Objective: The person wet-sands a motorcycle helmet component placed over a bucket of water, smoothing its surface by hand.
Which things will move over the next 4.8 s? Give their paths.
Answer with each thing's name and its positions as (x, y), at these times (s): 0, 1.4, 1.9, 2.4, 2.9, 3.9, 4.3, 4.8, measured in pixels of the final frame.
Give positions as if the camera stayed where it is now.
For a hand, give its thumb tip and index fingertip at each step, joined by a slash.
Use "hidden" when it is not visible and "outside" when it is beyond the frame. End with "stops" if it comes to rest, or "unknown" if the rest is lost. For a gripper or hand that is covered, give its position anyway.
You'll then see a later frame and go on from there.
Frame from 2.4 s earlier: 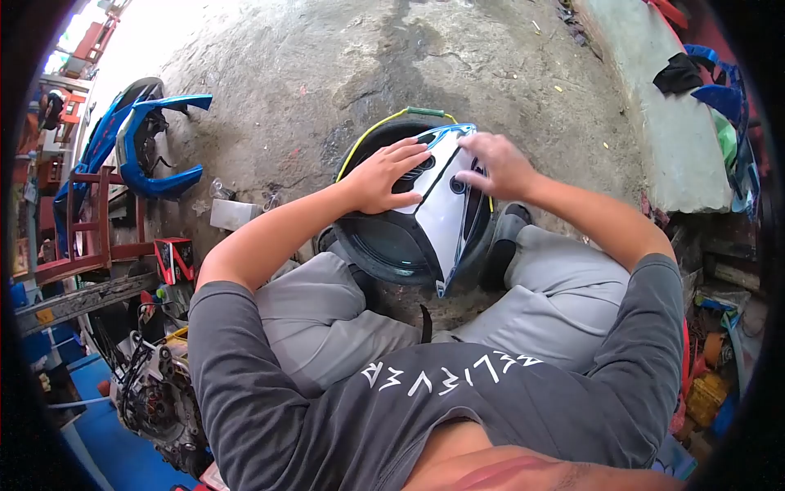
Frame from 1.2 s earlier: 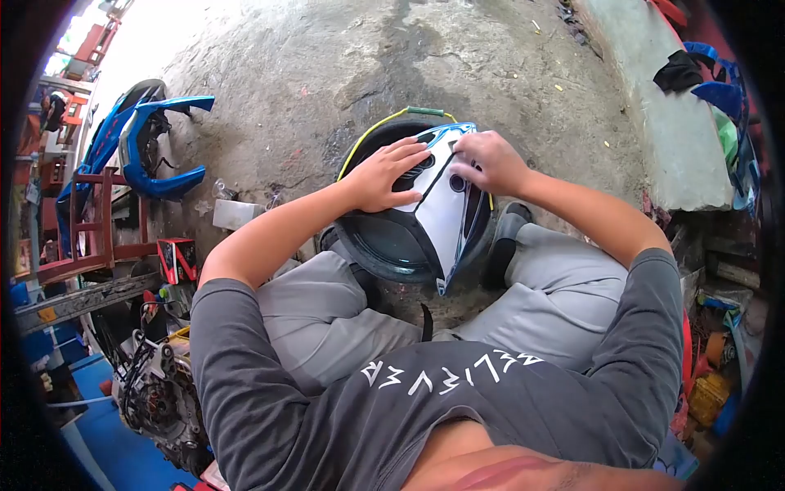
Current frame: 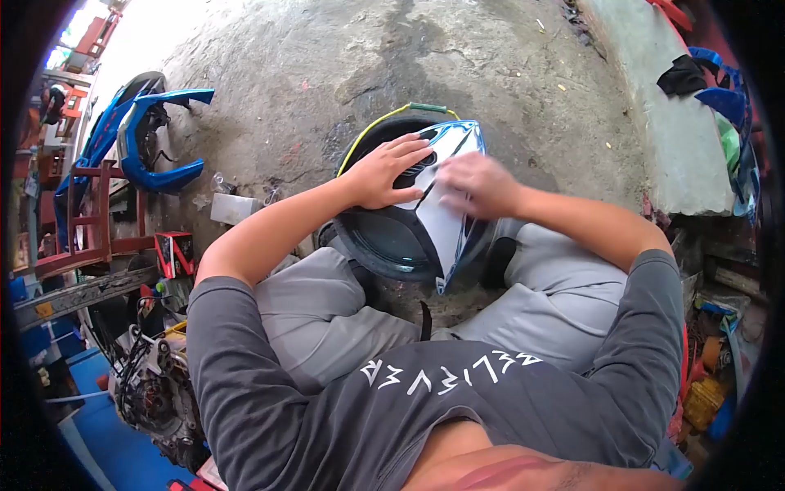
small piece of sandpaper: (439, 173) (467, 140) (453, 168) (456, 138) (444, 155) (450, 150) (445, 157) (465, 129)
right hand: (445, 202)/(439, 181) (461, 169)/(461, 135) (461, 205)/(453, 182) (458, 172)/(455, 145) (454, 186)/(447, 156) (464, 173)/(448, 155) (461, 185)/(447, 170) (467, 163)/(462, 138)

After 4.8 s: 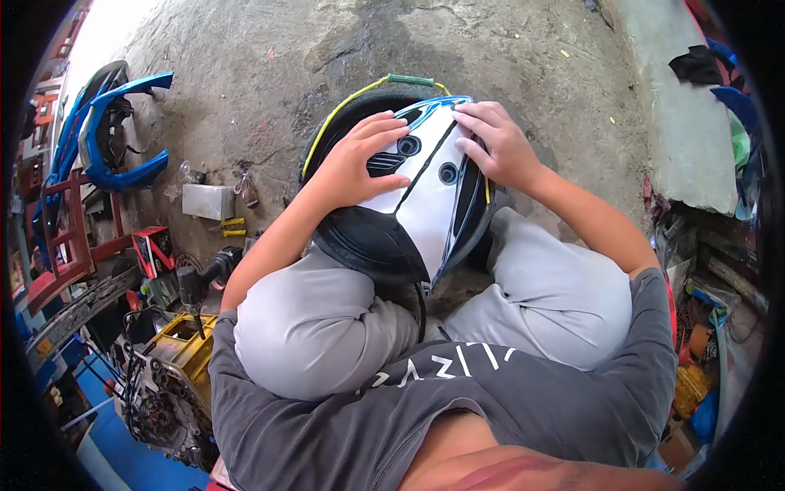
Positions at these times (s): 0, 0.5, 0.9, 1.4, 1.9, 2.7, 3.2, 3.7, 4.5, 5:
small piece of sandpaper: (457, 110) (428, 160) (435, 165) (448, 123) (434, 140) (447, 121) (444, 122) (441, 129) (455, 111) (447, 122)
right hand: (459, 152)/(453, 122) (442, 205)/(430, 174) (443, 199)/(434, 180) (465, 149)/(444, 136) (445, 177)/(438, 153) (446, 160)/(443, 135) (453, 148)/(441, 131) (455, 149)/(436, 135) (465, 132)/(449, 116) (460, 141)/(446, 128)

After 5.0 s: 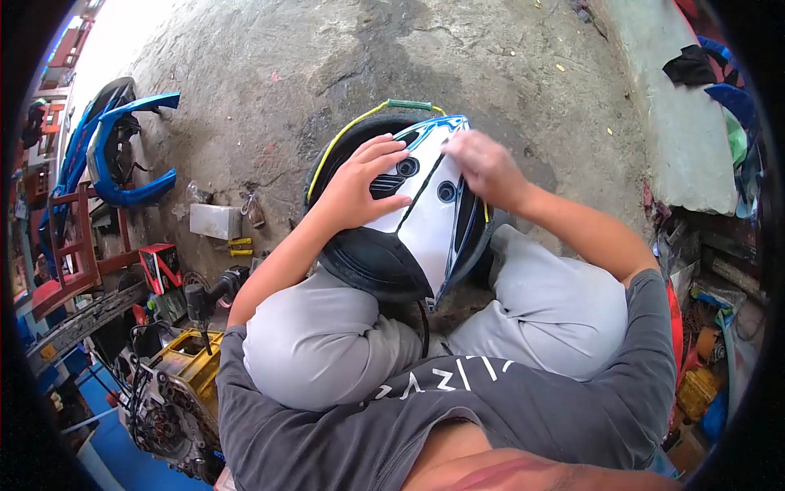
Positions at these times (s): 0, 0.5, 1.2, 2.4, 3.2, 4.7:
small piece of sandpaper: (445, 145) (446, 151) (434, 167) (444, 145) (449, 130) (448, 130)
right hand: (458, 162)/(444, 151) (461, 172)/(447, 161) (456, 179)/(437, 172) (455, 172)/(444, 155) (450, 173)/(446, 144) (454, 159)/(448, 132)

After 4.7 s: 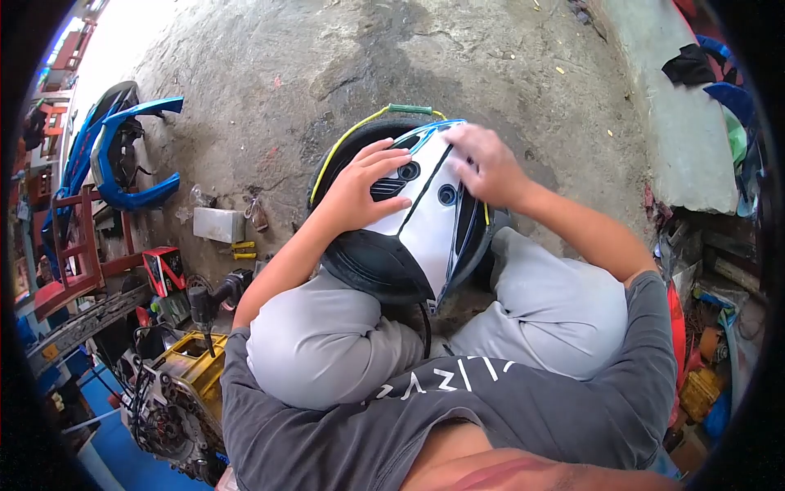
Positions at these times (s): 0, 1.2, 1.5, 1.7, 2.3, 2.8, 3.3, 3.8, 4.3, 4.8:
small piece of sandpaper: (448, 134) (431, 157) (431, 157) (442, 128) (422, 156) (447, 127) (433, 150) (429, 158) (445, 128) (422, 169)
left hand: (403, 204)/(409, 157) (406, 204)/(409, 160) (406, 204)/(408, 160) (404, 206)/(411, 162) (404, 206)/(413, 177) (404, 206)/(413, 176) unknown
right hand: (454, 162)/(448, 136) (445, 184)/(432, 165) (445, 188)/(431, 167) (452, 159)/(442, 133) (443, 182)/(427, 160) (452, 163)/(445, 136) (440, 192)/(431, 161) (437, 204)/(427, 167) (445, 176)/(442, 137) (436, 205)/(426, 170)

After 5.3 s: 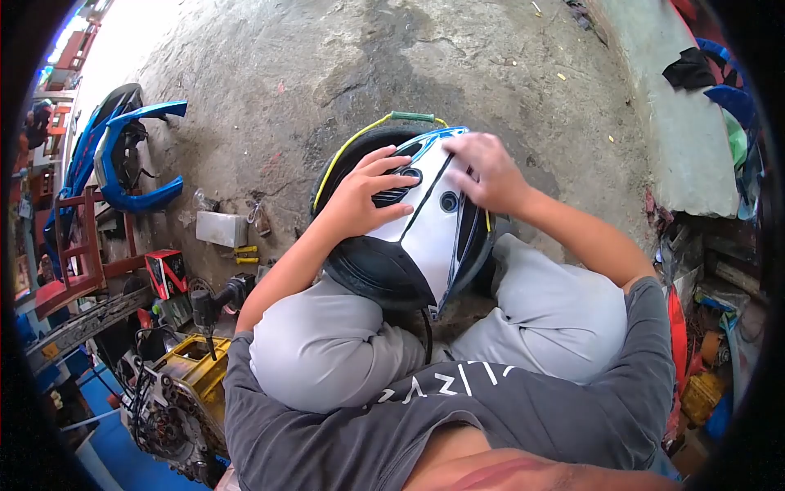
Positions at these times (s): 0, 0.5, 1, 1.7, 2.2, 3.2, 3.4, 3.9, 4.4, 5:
small piece of sandpaper: (446, 144) (445, 157) (429, 186) (429, 188) (449, 144) (430, 189) (433, 183) (437, 167) (447, 147) (434, 175)
right hand: (450, 176)/(446, 145) (446, 192)/(442, 160) (443, 217)/(431, 187) (446, 221)/(433, 199) (451, 188)/(445, 157) (447, 242)/(433, 201) (446, 239)/(433, 202) (446, 214)/(435, 174) (448, 196)/(444, 158) (444, 215)/(437, 182)

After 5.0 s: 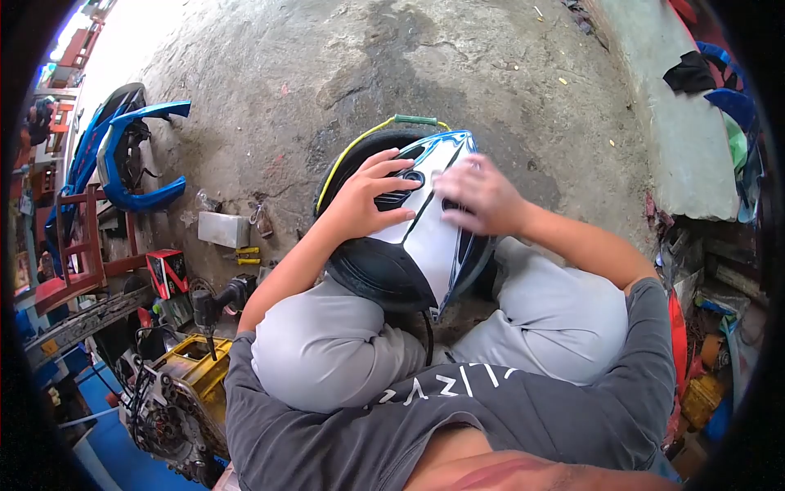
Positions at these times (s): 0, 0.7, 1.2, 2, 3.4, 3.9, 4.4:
small piece of sandpaper: (437, 178) (433, 190) (452, 150) (457, 143) (446, 153) (459, 140) (438, 177)
left hand: (409, 217)/(418, 188) (408, 217)/(418, 187) (409, 216)/(418, 187) (409, 217)/(420, 187) (405, 209)/(408, 184) stops
right hand: (446, 218)/(439, 185) (446, 232)/(435, 204) (454, 189)/(450, 161) (457, 185)/(454, 149) (455, 164)/(441, 147) (461, 152)/(451, 137) (451, 189)/(433, 178)

